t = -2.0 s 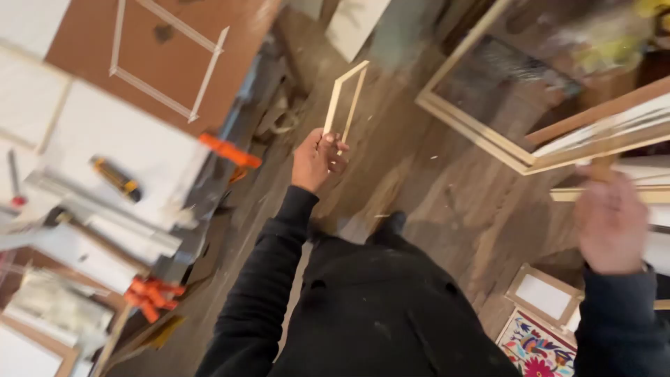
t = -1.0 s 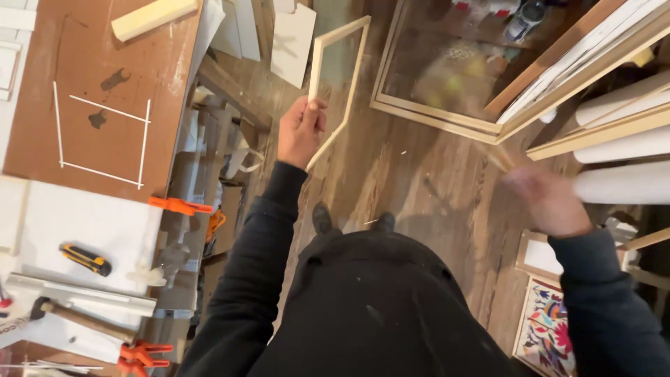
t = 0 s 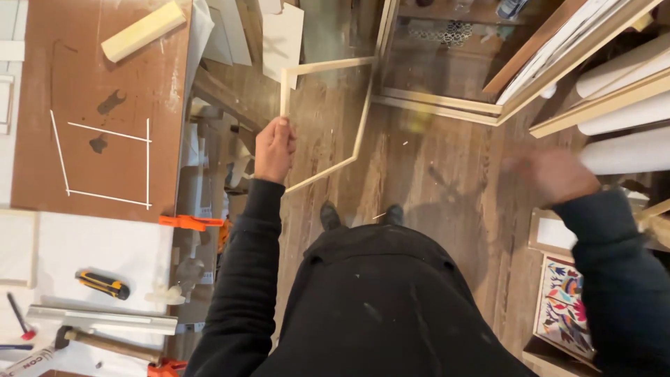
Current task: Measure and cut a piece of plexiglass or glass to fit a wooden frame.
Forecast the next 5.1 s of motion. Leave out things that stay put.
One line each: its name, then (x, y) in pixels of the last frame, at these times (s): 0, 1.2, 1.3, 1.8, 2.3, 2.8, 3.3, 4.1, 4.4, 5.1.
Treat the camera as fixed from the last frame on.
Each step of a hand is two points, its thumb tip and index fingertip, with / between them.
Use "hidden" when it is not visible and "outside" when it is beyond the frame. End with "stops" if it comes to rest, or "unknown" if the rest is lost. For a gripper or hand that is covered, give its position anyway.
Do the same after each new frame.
light wooden frame: (326, 118) (327, 118) (321, 117) (299, 116) (288, 116) (318, 129) (389, 150) (365, 169) (368, 164) (227, 43)
feather duster: (445, 131) (415, 171) (528, 36) (493, 111) (392, 149) (414, 96) (494, 45) (449, 58) (431, 54) outside
left hand: (283, 121)/(291, 140) (295, 121)/(302, 138) (287, 122)/(297, 140) (284, 136)/(287, 143) (279, 123)/(262, 92) (286, 134)/(278, 110) (309, 152)/(310, 117) (264, 155)/(269, 149) (267, 168)/(286, 157) (140, 34)/(152, 26)
right hand: (522, 173)/(512, 163) (513, 184)/(495, 165) (549, 98)/(539, 71) (565, 141)/(559, 120) (484, 184)/(467, 158) (509, 150)/(492, 121) (476, 133)/(467, 126) (430, 145)/(430, 149) (427, 134)/(426, 137) (293, 29)/(293, 32)

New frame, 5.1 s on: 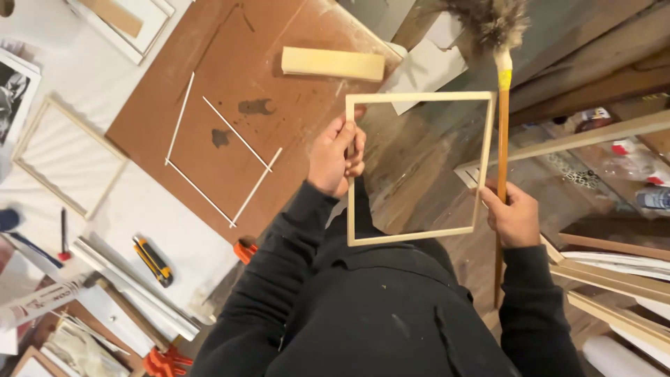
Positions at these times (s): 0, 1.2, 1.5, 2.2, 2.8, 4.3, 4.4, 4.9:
light wooden frame: (418, 168) (431, 26) (436, 36) (443, 111) (480, 195) (436, 170) (444, 169) (449, 187)
feather duster: (504, 120) (498, 2) (607, 41) outside hidden (499, 275) outside (566, 296)
left hand: (349, 122)/(363, 111) (396, 0)/outside (414, 35)/(415, 23) (431, 91)/(436, 90) (456, 188)/(462, 181) (418, 174)/(419, 180) (422, 175)/(423, 180) (425, 192)/(422, 200)
right hand: (485, 190)/(481, 185) (491, 68)/(486, 75) (574, 82)/(559, 84) (642, 233)/(619, 245) (618, 296)/(611, 294) (566, 345)/(561, 318) (645, 322)/(641, 300) (596, 334)/(598, 328)

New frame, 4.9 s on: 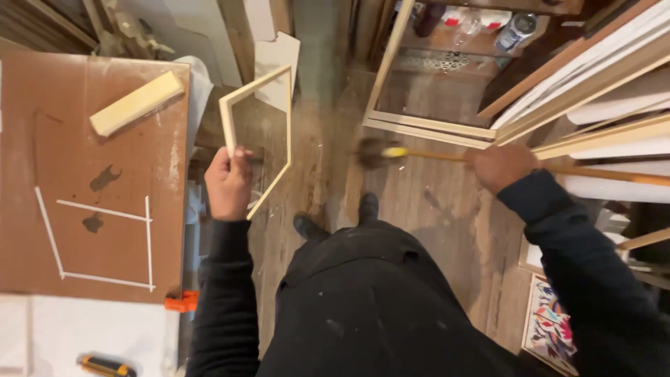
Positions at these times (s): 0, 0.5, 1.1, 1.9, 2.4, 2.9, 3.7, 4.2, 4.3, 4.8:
light wooden frame: (261, 136) (270, 157) (288, 136) (280, 137) (254, 169) (202, 211) (218, 236) outside outside outside
feather duster: (434, 156) (415, 112) (406, 103) (400, 166) (508, 19) (354, 103) (367, 84) (229, 104) (159, 251) (242, 124)
left hand: (242, 152)/(250, 160) (246, 159)/(254, 166) (266, 135)/(273, 143) (249, 148)/(263, 153) (265, 215)/(265, 202) (208, 222)/(214, 206) (204, 214)/(201, 201) outside outside outside
right hand: (469, 168)/(472, 163) (454, 151)/(452, 139) (476, 159)/(469, 150) (490, 171)/(482, 173) (548, 96)/(537, 90) (448, 120)/(437, 103) (447, 119)/(435, 103) (294, 170)/(291, 169) (250, 215)/(252, 209) (289, 174)/(292, 170)

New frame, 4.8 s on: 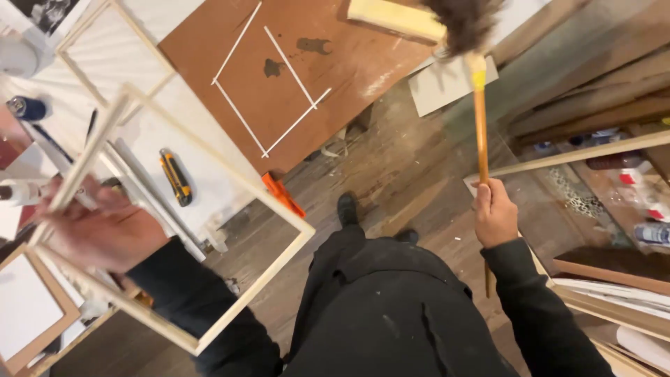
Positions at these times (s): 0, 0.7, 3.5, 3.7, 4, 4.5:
light wooden frame: (167, 220) (193, 156) (208, 194) (207, 196) (207, 191) (202, 206)
feather duster: (481, 113) (386, 73) hidden (495, 71) outside (449, 7)
left hand: (34, 215)/(53, 193) (85, 119)/(96, 105) (97, 169)/(107, 151) (98, 172)/(106, 155) (96, 167)/(106, 150) (94, 186)/(102, 166)
right hand: (473, 183)/(471, 181) (417, 143)/(419, 137) unknown

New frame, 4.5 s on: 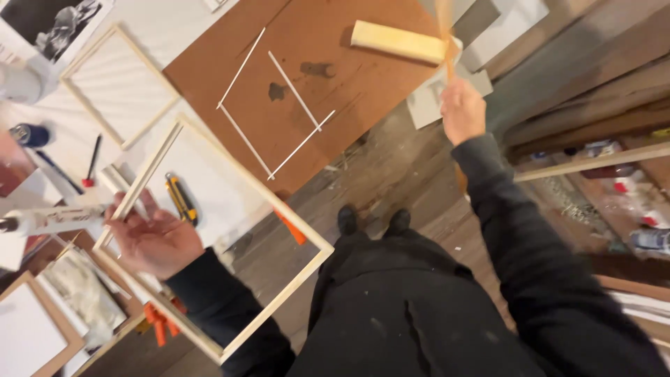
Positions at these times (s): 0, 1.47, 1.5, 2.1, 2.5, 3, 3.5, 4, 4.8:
light wooden frame: (209, 240) outside outside (194, 298) (270, 157) (242, 123) (135, 218) (123, 214) (304, 102)
feather duster: (447, 42) (133, 206) (127, 215) (131, 229) stops
yellowish wooden sanding block: (399, 42) (399, 42) (399, 42) (399, 42) (399, 42) (399, 42) (386, 46) (224, 91) (190, 96)
left hand: (103, 225)/(110, 204) outside outside (105, 279)/(112, 268) (168, 218)/(198, 191) (243, 198)/(235, 189) (201, 262)/(194, 253) (178, 257)/(176, 248) (271, 145)/(266, 138)
right hand: (441, 90)/(435, 105) (196, 307)/(206, 303) (186, 313)/(198, 307) (288, 246)/(278, 257) (350, 162)/(337, 155) (410, 65)/(410, 32) (407, 65)/(406, 37) (220, 111)/(234, 104) (360, 61)/(354, 65)

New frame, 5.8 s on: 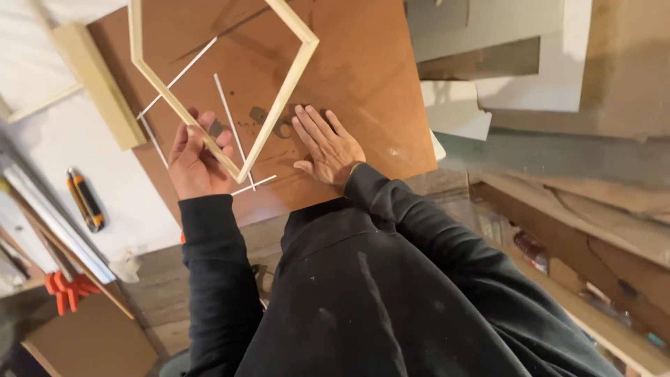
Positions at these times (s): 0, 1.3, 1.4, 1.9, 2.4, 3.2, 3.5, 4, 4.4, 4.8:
light wooden frame: (218, 58) (314, 84) stops
clear glass pane: hidden hidden hidden hidden hidden (333, 90) (326, 95) (360, 63) (377, 65) (334, 93)
left hand: (190, 129)/(192, 114) (234, 142)/(232, 132) (233, 142)/(234, 132) (256, 156)/(253, 146) (258, 151)/(255, 140) (240, 132)/(242, 121) (244, 122)/(241, 110) (320, 108)/(295, 71) (343, 110)/(318, 71) (262, 125)/(257, 111)
right hand: (295, 165)/(297, 117) (441, 57)/(441, 63) (435, 14)/(433, 18) outside outside (433, 139)/(427, 138) (422, 143)/(416, 141) (424, 116)/(415, 120) (417, 116)/(404, 109) (433, 146)/(430, 138)

